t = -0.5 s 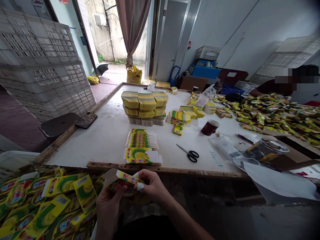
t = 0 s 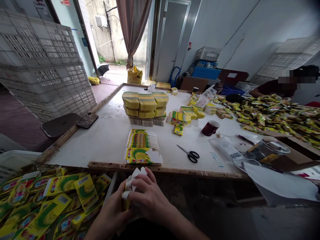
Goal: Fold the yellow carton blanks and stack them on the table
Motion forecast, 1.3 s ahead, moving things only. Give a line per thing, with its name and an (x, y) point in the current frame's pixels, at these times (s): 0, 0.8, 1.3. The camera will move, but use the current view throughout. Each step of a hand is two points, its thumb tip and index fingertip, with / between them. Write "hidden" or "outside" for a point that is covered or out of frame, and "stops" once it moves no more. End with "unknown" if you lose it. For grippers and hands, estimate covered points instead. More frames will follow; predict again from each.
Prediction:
left hand: (133, 206)/(131, 179) (138, 198)/(132, 178) (132, 196)/(127, 176)
right hand: (131, 199)/(125, 195) (133, 202)/(126, 180) (135, 201)/(126, 198)

